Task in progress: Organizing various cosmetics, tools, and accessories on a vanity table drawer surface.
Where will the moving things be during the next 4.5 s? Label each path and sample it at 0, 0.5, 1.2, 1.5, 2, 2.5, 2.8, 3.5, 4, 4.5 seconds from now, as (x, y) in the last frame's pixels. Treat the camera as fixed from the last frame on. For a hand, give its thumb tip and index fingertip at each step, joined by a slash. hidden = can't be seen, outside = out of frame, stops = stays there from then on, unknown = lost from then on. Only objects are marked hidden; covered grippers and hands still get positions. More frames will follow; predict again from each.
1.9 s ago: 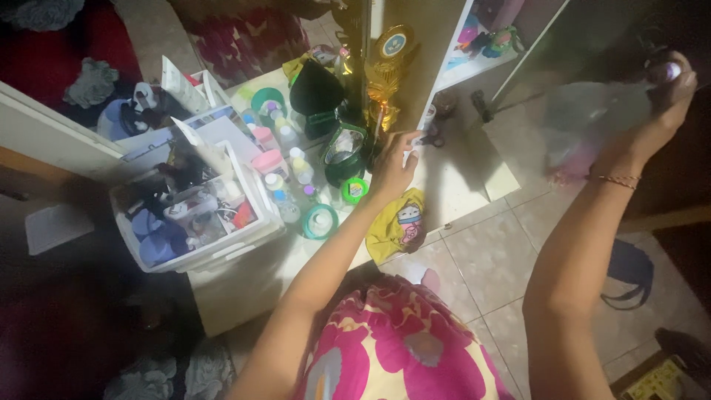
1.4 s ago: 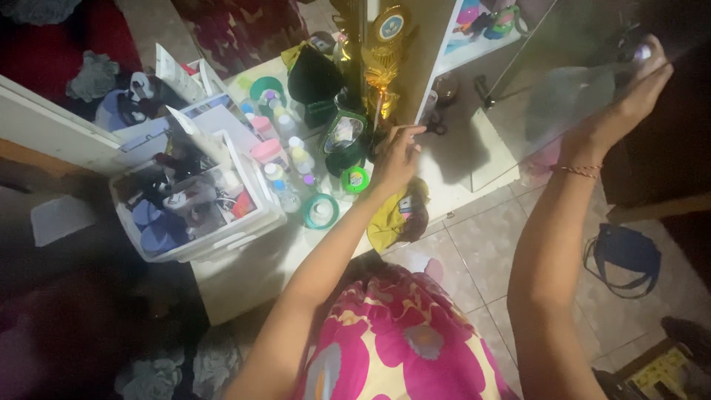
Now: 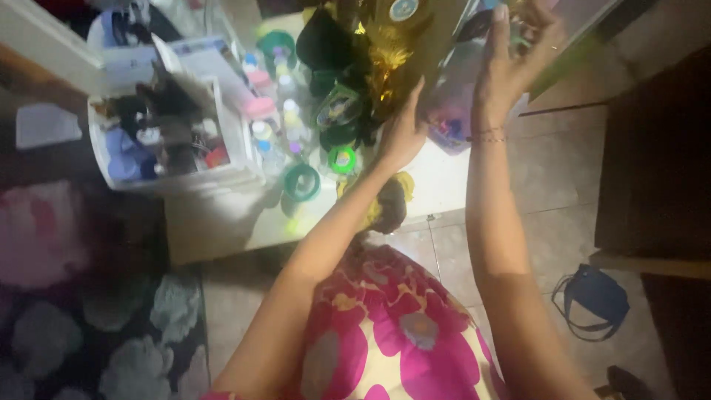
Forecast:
glass cabinet door: (489, 50) (438, 70) hidden hidden hidden hidden hidden hidden hidden hidden
clear plastic bag of colorful items: (458, 102) (473, 103) stops
yellow printed cloth: (387, 203) (358, 204) (479, 187) (473, 187) (429, 166) (342, 213) (421, 185) (221, 253) (178, 272) (155, 236)
left hand: (427, 121)/(419, 80) (341, 210)/(344, 229) (299, 210)/(294, 191) (308, 190)/(308, 155) (315, 184)/(304, 148) (292, 209)/(273, 187) (266, 248)/(257, 235) (187, 279)/(172, 267) (128, 289)/(105, 283) (104, 282)/(87, 276)
right hand: (494, 19)/(519, 12) (359, 201)/(357, 186) (476, 191)/(498, 185) (474, 182)/(483, 174) (408, 175)/(427, 157) (355, 225)/(357, 194) (411, 197)/(419, 181) (244, 256)/(223, 233) (184, 278)/(174, 264) (144, 263)/(149, 241)

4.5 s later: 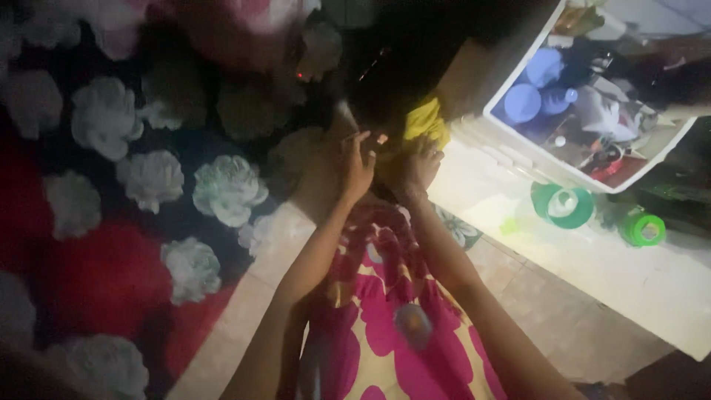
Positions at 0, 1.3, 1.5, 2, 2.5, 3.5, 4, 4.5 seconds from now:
yellow printed cloth: (421, 129) (427, 97) (399, 129) (393, 149) (450, 134) (408, 135) (481, 196) (563, 223)
left hand: (371, 150)/(365, 131) (366, 123)/(371, 109) (367, 123)/(373, 110) (389, 121)/(392, 111) (396, 124)/(404, 114) (408, 120)/(401, 114) (452, 174)/(455, 164) (551, 72)/(577, 63)
right hand: (400, 152)/(419, 135) (414, 113)/(429, 109) (401, 140)/(412, 134) (397, 165)/(392, 146) (433, 156)/(453, 146) (410, 165)/(421, 158) (495, 189)/(512, 181) (591, 121)/(608, 102)

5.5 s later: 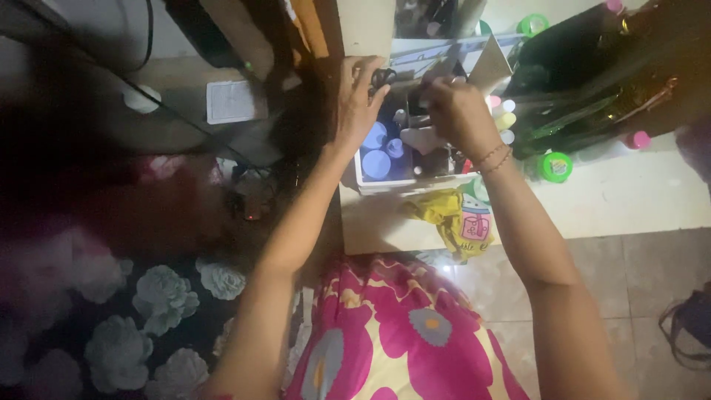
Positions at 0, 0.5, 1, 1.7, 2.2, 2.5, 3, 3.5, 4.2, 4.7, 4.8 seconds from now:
coiled black cable: (383, 79) (399, 71) (415, 63) (410, 63) (413, 62) (406, 53) (399, 81) (330, 149) stops
small white cloth with pink print: (421, 139) (421, 139) (421, 139) (421, 139) (421, 139) (421, 139) (421, 139) (368, 149) (222, 320) (317, 255) (319, 254)
left hand: (388, 88)/(383, 60) (407, 67)/(403, 70) (409, 70)/(412, 63) (412, 79)/(398, 43) (402, 77)/(406, 44) (401, 74)/(407, 44) (389, 85)/(388, 60) (347, 118)/(348, 103) (307, 279)/(323, 258) (340, 244)/(342, 236) (342, 242)/(343, 235)
right hand: (429, 102)/(427, 97) (426, 38)/(427, 25) (440, 82)/(434, 66) (426, 50)/(422, 36) (412, 73)/(415, 62) (413, 66)/(414, 51) (425, 96)/(426, 84) (386, 149)/(387, 109) (341, 253)/(342, 233) (365, 232)/(364, 232) (368, 230)/(366, 231)

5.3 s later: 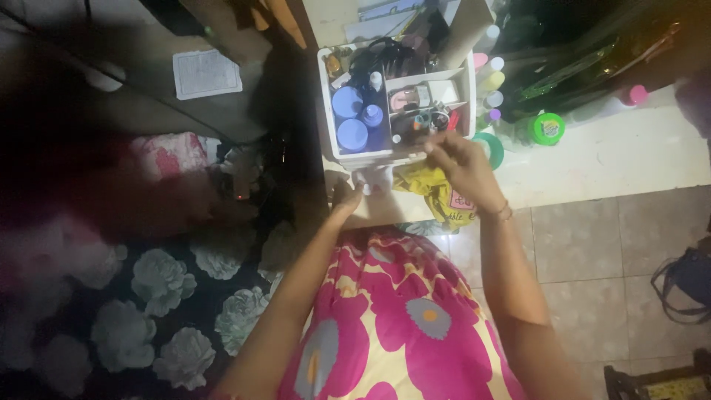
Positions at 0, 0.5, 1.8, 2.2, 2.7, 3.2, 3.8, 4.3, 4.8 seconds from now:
white charger plug: (443, 91) hidden (312, 205) (261, 193) (257, 118) (194, 75) (208, 39) (182, 33) (182, 33)
left hand: (368, 178)/(349, 170) (387, 192)/(383, 184) (299, 209)/(308, 187) (255, 198)/(268, 183) (270, 120)/(278, 119) (200, 56)/(210, 64) (221, 21)/(224, 21) (224, 72)/(224, 66) (268, 104)/(293, 128)
right hand: (429, 146)/(423, 143) (411, 95)/(409, 89) (366, 192)/(354, 184) (337, 189)/(327, 183) (308, 168)/(290, 159) (302, 156)/(300, 147) (315, 148)/(311, 139) (302, 164)/(291, 150) (318, 165)/(314, 157)

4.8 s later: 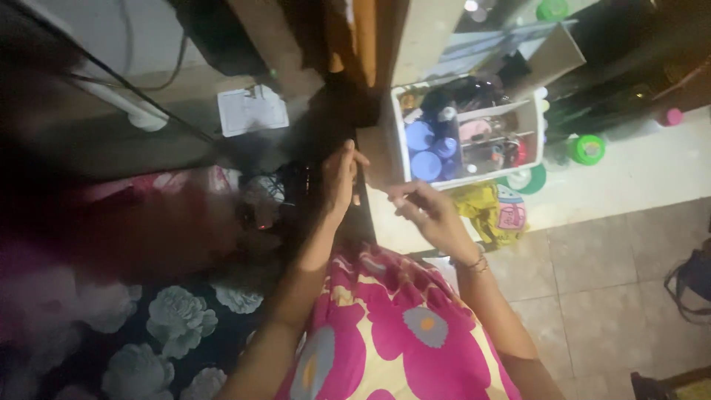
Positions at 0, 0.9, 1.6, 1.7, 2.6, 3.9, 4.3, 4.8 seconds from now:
small pink oval case: (474, 130) (474, 130) (479, 120) (484, 120) (622, 149) hidden hidden hidden
left hand: (348, 144)/(364, 166) (432, 114)/(426, 93) (441, 123)/(432, 99) (439, 123)/(431, 99) (655, 120)/(681, 106) (589, 93)/(612, 76) (587, 93)/(606, 79) (588, 91)/(610, 72)
right hand: (398, 205)/(394, 197) (530, 117)/(529, 115) (487, 112)/(494, 110) (481, 112)/(492, 105) (603, 153)/(605, 146) (545, 139)/(552, 137) (542, 138)/(551, 131) (545, 133)/(550, 133)

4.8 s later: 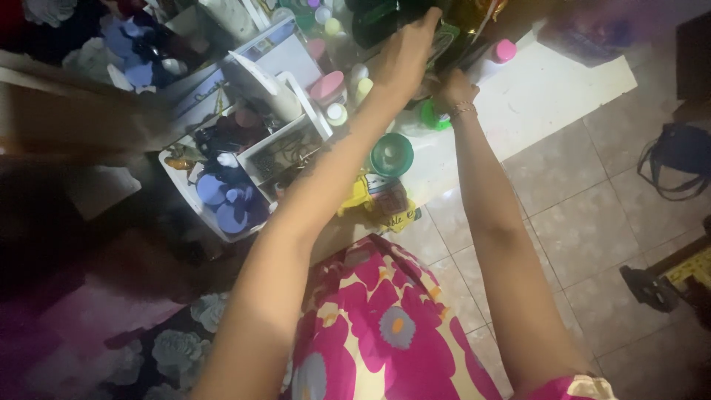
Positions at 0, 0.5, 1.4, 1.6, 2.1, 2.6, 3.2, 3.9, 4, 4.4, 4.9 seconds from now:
jar with bright green lid: (434, 114) (434, 114) (440, 112) (438, 112) (447, 105) stops
small red cosmetic tube: (315, 179) (315, 179) (315, 179) (315, 179) (315, 179) (315, 179) (255, 209) (234, 230) (236, 229) (227, 230) hidden
left hand: (423, 38)/(434, 12) (432, 48)/(437, 16) (429, 47)/(436, 24) (425, 48)/(430, 23) (424, 106)/(412, 63) (240, 190)/(242, 186) (203, 221)/(220, 221) (250, 218)/(239, 215) (261, 214)/(249, 208) (274, 208)/(257, 191) (248, 210)/(238, 199)
right hand: (427, 81)/(434, 78) (438, 97)/(461, 82) (424, 133)/(458, 105) (424, 132)/(457, 104) (448, 131)/(488, 113) (364, 172)/(365, 158) (316, 182)/(327, 182) (304, 194)/(306, 188) (307, 195)/(305, 186) (300, 200)/(302, 189) (270, 212)/(271, 199)

